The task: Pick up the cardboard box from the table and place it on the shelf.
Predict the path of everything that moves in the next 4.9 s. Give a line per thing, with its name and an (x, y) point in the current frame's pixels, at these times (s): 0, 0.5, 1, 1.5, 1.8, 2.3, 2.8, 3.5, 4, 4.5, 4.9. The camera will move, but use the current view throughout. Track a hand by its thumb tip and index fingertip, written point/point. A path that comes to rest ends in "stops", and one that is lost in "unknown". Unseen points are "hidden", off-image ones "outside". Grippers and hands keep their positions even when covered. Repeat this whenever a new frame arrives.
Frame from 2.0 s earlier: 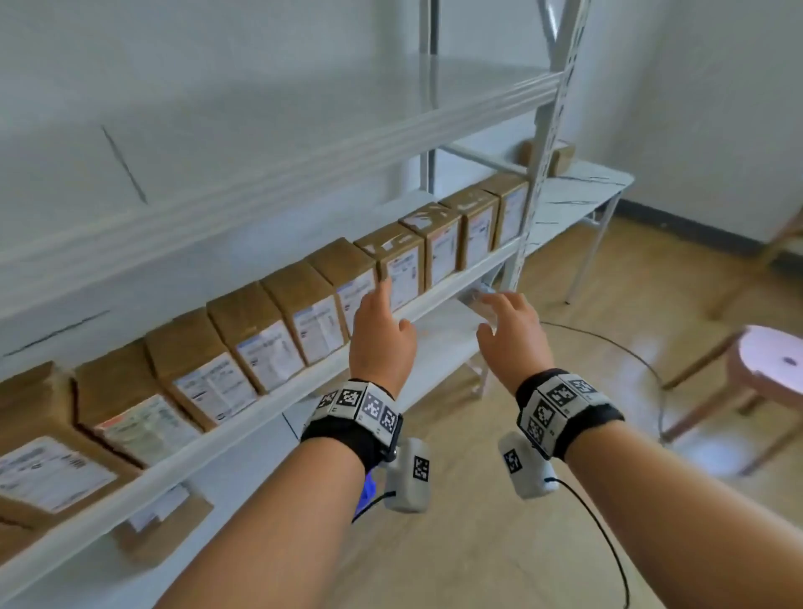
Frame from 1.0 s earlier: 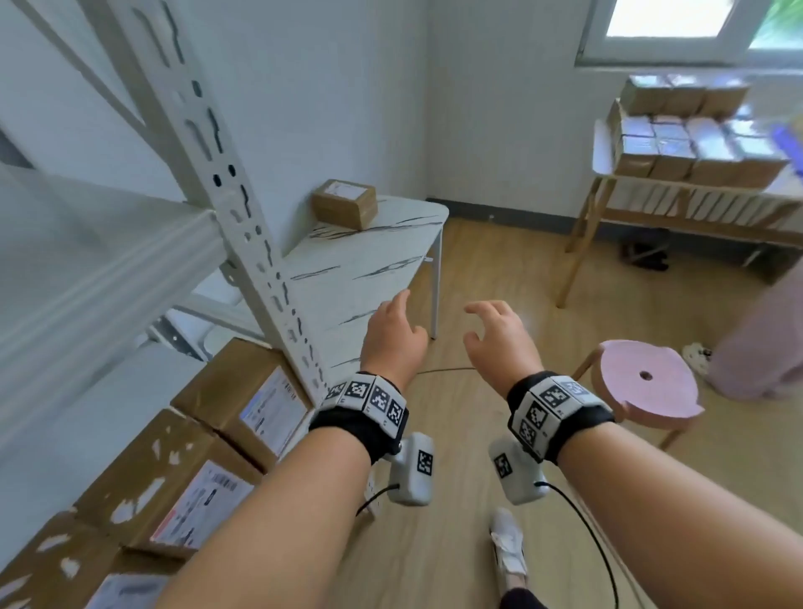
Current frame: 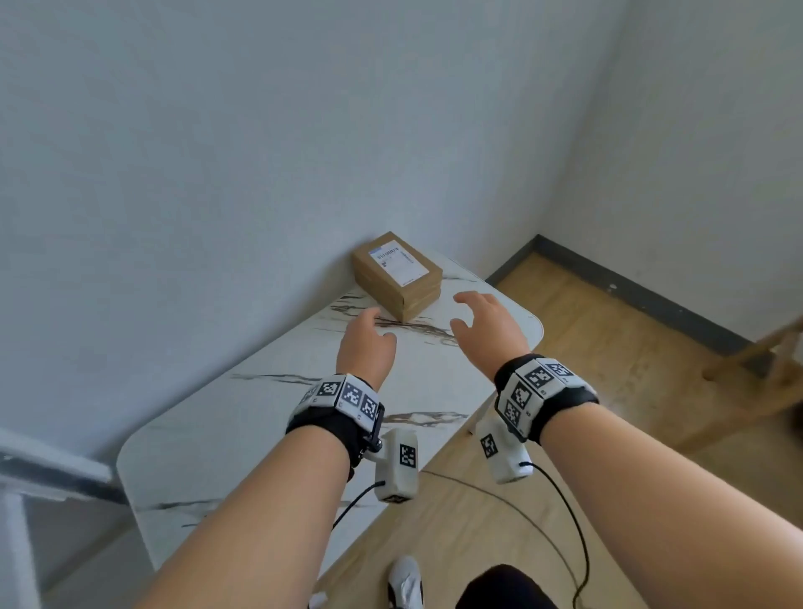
brown cardboard box with white shipping label: (397, 274) (394, 271) (389, 276) (348, 326) (326, 428) outside hidden hidden hidden hidden hidden
left hand: (386, 332)/(379, 307) (392, 279)/(377, 277) (396, 282)/(382, 287) (368, 345)/(335, 352) (348, 455)/(319, 464) outside unknown
right hand: (456, 315)/(455, 293) (418, 265)/(417, 250) (408, 261)/(412, 259) (358, 294)/(363, 297) (326, 397)/(335, 386) outside unknown

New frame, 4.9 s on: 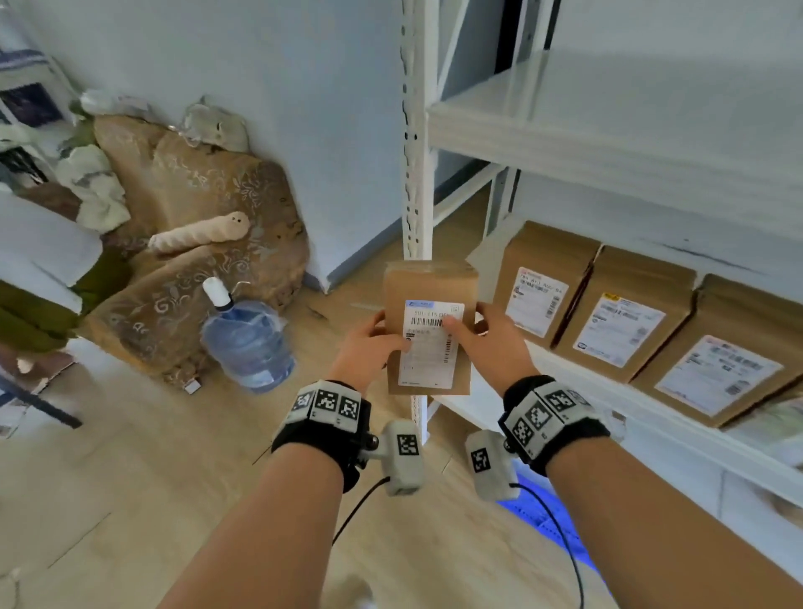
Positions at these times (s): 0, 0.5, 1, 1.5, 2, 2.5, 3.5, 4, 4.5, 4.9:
brown cardboard box with white shipping label: (429, 329) (450, 280) (460, 262) (457, 248) (470, 254) (475, 254) (465, 247) (464, 249) (457, 252) (457, 252)
left hand: (408, 348)/(406, 317) (425, 292)/(426, 268) (439, 273)/(434, 261) (428, 252)/(422, 241) (471, 260)/(491, 215) (478, 258)/(496, 216) (502, 264)/(530, 213) (492, 255)/(511, 220) (525, 260)/(544, 209) (636, 306)/(674, 253)
right hand: (447, 315)/(460, 309) (457, 287)/(475, 279) (473, 292)/(485, 292) (500, 273)/(502, 265) (520, 267)/(557, 221) (515, 271)/(550, 227) (635, 322)/(668, 264) (629, 306)/(657, 263) (626, 307)/(659, 264) (726, 333)/(769, 285)

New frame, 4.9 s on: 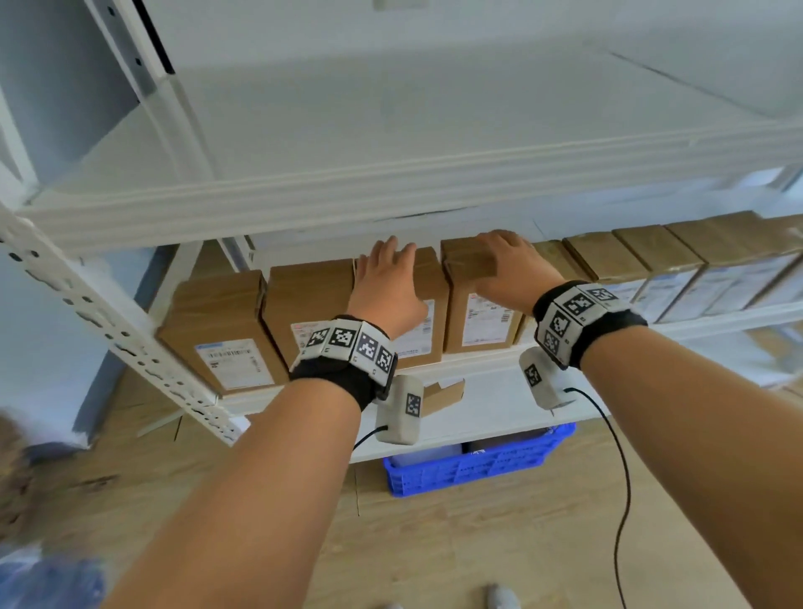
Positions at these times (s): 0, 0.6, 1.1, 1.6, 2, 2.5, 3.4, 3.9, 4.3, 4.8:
left hand: (415, 301)/(411, 240) (432, 302)/(431, 254) (515, 285)/(511, 232) (574, 290)/(559, 251) (565, 292)/(551, 264) (627, 280)/(606, 233) (660, 276)/(652, 245) (701, 274)/(690, 231) (777, 272)/(763, 216) (774, 266)/(768, 223)
right hand: (481, 286)/(481, 233) (516, 287)/(491, 255) (571, 287)/(557, 234) (631, 281)/(610, 249) (627, 281)/(612, 273) (666, 274)/(645, 232) (703, 271)/(694, 231) (757, 258)/(722, 234) outside outside

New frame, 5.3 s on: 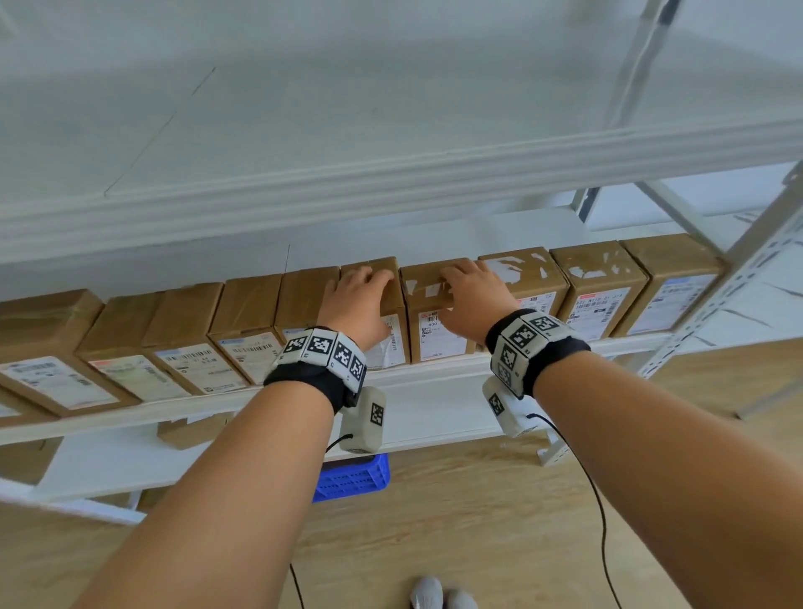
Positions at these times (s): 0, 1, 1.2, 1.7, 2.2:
left hand: (388, 321)/(391, 274) (535, 302)/(527, 255) (526, 303)/(521, 256) (590, 292)/(567, 238) (596, 292)/(597, 250)
right hand: (445, 309)/(442, 275) (584, 288)/(587, 245) (581, 288)/(581, 246) (624, 289)/(617, 234) (656, 283)/(642, 243)

